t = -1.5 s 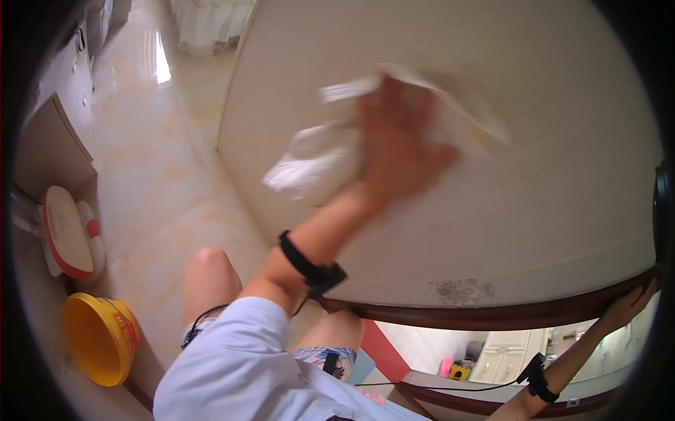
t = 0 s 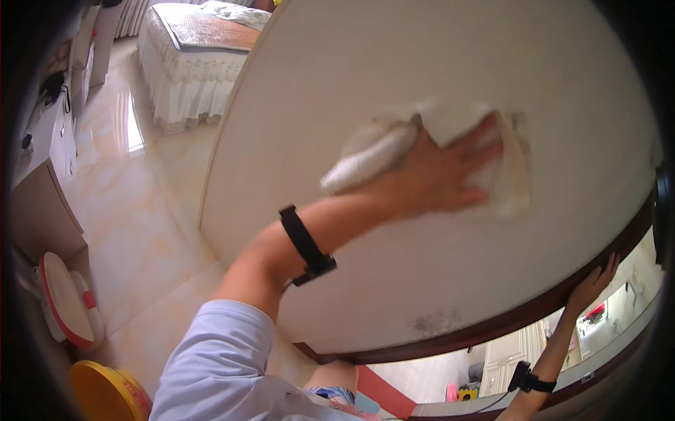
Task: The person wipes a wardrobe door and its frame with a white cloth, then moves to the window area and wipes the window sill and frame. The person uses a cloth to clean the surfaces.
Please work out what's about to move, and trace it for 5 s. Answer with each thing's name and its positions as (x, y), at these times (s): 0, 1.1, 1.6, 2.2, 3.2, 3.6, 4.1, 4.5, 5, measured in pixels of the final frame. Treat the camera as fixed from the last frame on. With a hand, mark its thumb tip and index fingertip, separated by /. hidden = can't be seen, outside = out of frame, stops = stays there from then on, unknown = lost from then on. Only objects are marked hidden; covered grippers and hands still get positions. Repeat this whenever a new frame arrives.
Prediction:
white cloth: (422, 147) (373, 133) (335, 173) (441, 65) (509, 85) (245, 97) (347, 178) (251, 128) (277, 118)
left hand: (473, 195)/(493, 147) (373, 149)/(387, 115) (336, 172)/(342, 139) (472, 78)/(481, 36) (525, 100)/(540, 65) (250, 94)/(238, 76) (395, 203)/(394, 151) (262, 106)/(246, 88) (281, 99)/(277, 89)
right hand: (602, 268)/(614, 253) (601, 267)/(613, 252) (599, 266)/(612, 250) (596, 272)/(610, 257) (579, 277)/(606, 273) (582, 280)/(605, 273) (592, 279)/(608, 276) (589, 282)/(605, 276) (586, 283)/(601, 273)

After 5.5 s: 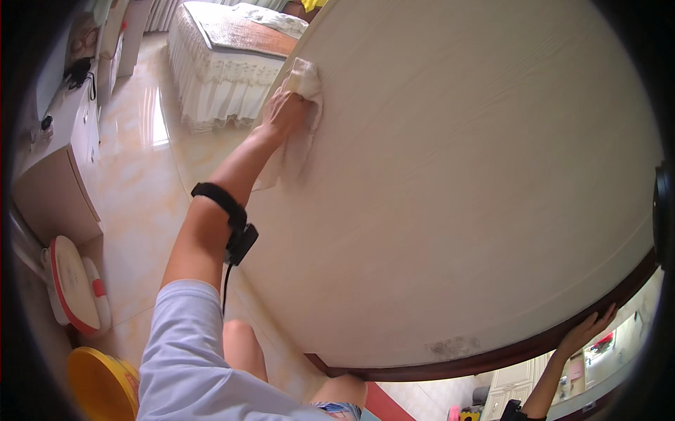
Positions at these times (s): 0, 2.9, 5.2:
white cloth: (301, 111) (349, 262) (290, 274)
left hand: (310, 104)/(303, 108) (386, 272)/(368, 237) (321, 268)/(306, 255)

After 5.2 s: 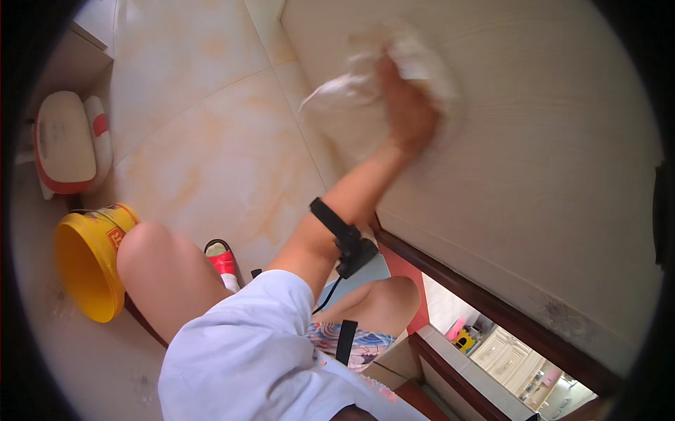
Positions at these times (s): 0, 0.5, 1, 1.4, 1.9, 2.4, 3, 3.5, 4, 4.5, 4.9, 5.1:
white cloth: (380, 84) (485, 129) outside (313, 44) (304, 48) (309, 72) (317, 76) (307, 18) outside (300, 1) outside outside
left hand: (439, 94)/(417, 62) (508, 149)/(495, 108) outside (305, 34)/(305, 40) (300, 29)/(305, 38) (300, 44)/(284, 27) (306, 40)/(300, 24) (331, 16)/(323, 22) outside outside outside outside

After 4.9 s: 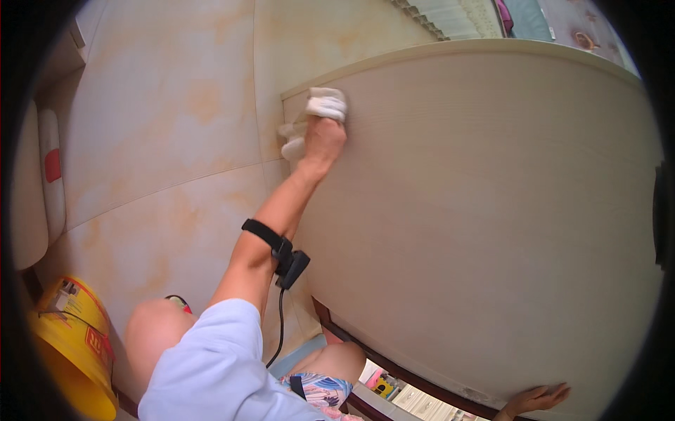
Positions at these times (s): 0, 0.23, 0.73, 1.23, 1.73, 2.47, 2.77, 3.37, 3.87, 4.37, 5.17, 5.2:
white cloth: (319, 114) (324, 107) (345, 90) (412, 60) (470, 73) (445, 102) (284, 112) (287, 201) (274, 162) (282, 212) (284, 217) (280, 205)
left hand: (348, 118)/(351, 106) (347, 115)/(351, 98) (353, 107)/(361, 91) (452, 89)/(445, 78) (485, 113)/(478, 86) (465, 159)/(453, 121) (325, 102)/(314, 91) (308, 197)/(300, 193) (292, 179)/(288, 176) (290, 199)/(288, 196) (296, 223)/(293, 217) (294, 213)/(291, 210)

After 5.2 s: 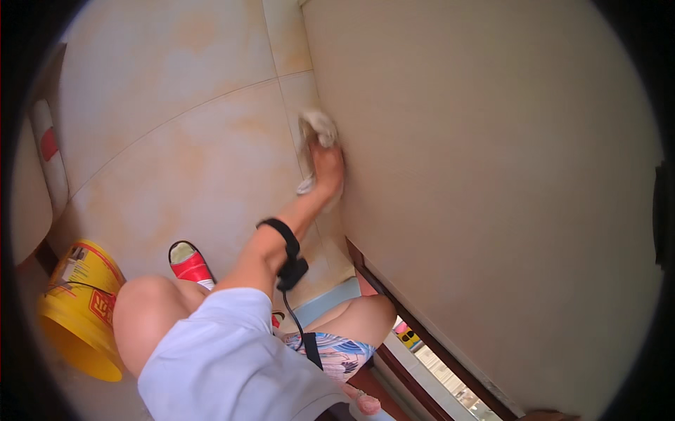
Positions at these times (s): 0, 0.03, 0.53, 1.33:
white cloth: (320, 139) (315, 125) (305, 66) (293, 22)
left hand: (334, 146)/(330, 139) (331, 135)/(328, 131) (328, 99)/(328, 102) (320, 19)/(321, 17)

